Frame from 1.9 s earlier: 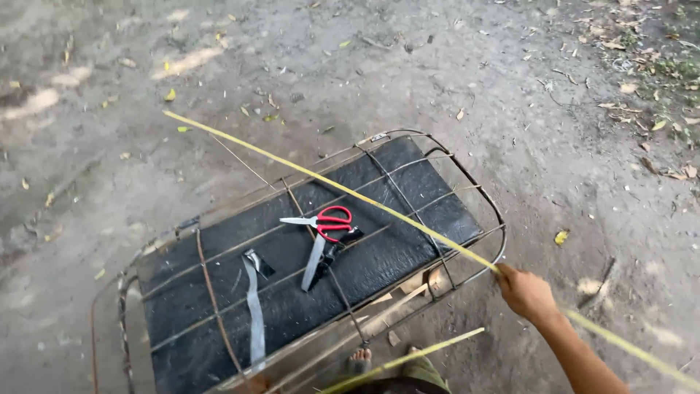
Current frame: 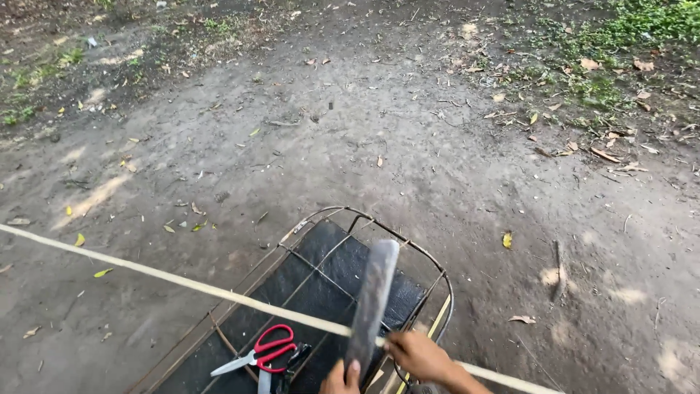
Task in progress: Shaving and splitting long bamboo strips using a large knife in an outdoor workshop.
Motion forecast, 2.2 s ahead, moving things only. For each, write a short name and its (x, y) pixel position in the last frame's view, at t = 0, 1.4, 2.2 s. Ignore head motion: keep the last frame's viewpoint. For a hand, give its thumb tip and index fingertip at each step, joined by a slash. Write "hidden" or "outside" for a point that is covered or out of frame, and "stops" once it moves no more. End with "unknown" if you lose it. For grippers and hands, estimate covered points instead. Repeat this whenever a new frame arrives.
long pale bamboo strip: (295, 316) (334, 305) (308, 309)
large broad-bladed knife: (369, 317) (331, 320) (317, 318)
left hand: (353, 356)/(345, 359) (332, 359)/(337, 375) (314, 353)/(315, 367)
right hand: (386, 344)/(394, 352) (473, 381)/outside (461, 376)/(471, 388)

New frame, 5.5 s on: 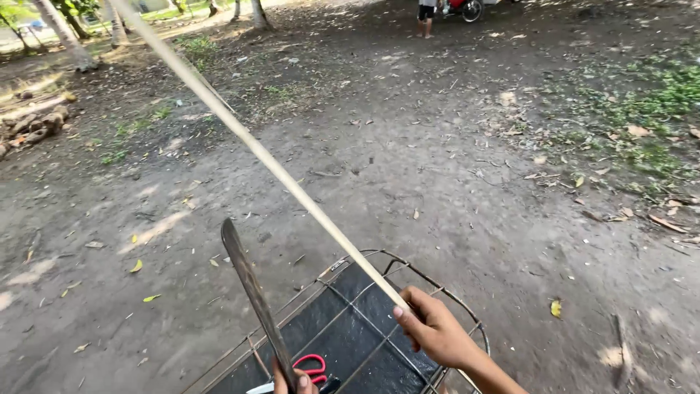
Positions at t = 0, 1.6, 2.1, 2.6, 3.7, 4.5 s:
long pale bamboo strip: (301, 197) hidden hidden outside outside outside
large broad-bladed knife: (260, 312) (285, 280) (268, 305) (288, 345) (354, 316) (385, 352)
left hand: (304, 374)/(274, 357) (259, 327)/(273, 290) (256, 346)/(260, 319) (278, 380)/(279, 361) (340, 354)/(328, 365) (358, 379)/(346, 389)

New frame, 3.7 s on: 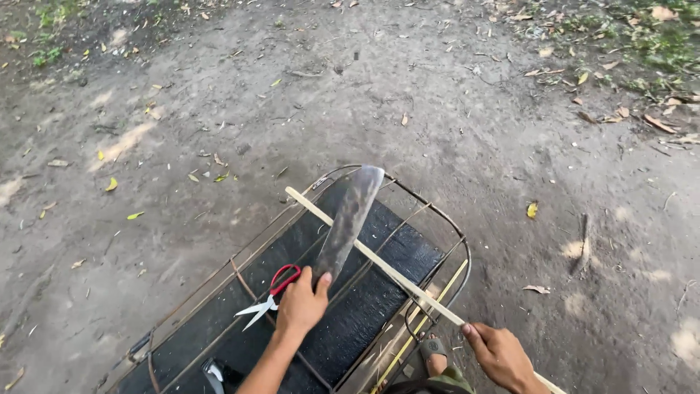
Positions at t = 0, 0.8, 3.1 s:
long pale bamboo strip: (459, 323) (463, 338) (356, 270)
large broad-bladed knife: (341, 239) (373, 268) (344, 363)
left hand: (328, 276)/(317, 284) (346, 294)/(335, 302) outside
right hand: (466, 327)/(470, 347) (457, 334)/(464, 348) (367, 365)/(364, 333)

